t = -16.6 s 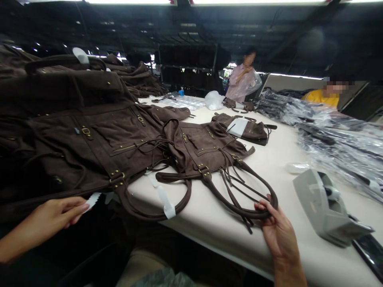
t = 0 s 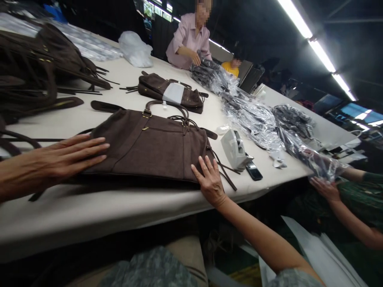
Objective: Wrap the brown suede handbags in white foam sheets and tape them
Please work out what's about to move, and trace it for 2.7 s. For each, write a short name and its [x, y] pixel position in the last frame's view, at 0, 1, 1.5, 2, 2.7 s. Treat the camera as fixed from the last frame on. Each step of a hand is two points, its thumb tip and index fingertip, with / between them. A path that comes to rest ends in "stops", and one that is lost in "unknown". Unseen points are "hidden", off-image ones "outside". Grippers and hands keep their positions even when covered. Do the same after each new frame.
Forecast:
right hand: [203, 176]/[192, 167] [202, 190]/[193, 167] [190, 182]/[192, 157] [209, 167]/[199, 164] [183, 174]/[177, 156]

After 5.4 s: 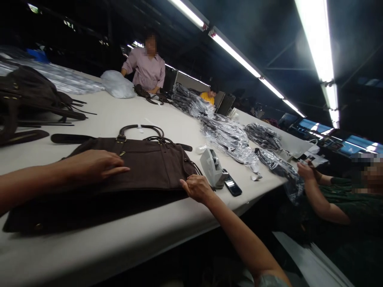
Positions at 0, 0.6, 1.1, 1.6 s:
brown suede handbag: [123, 175] [123, 174] [126, 168] [123, 170]
left hand: [126, 170]/[118, 174] [134, 204]/[150, 186] [132, 200]/[146, 185] [136, 196]/[147, 182]
right hand: [180, 182]/[185, 187] [156, 198]/[150, 183] [169, 176]/[170, 168] [192, 171]/[190, 175]

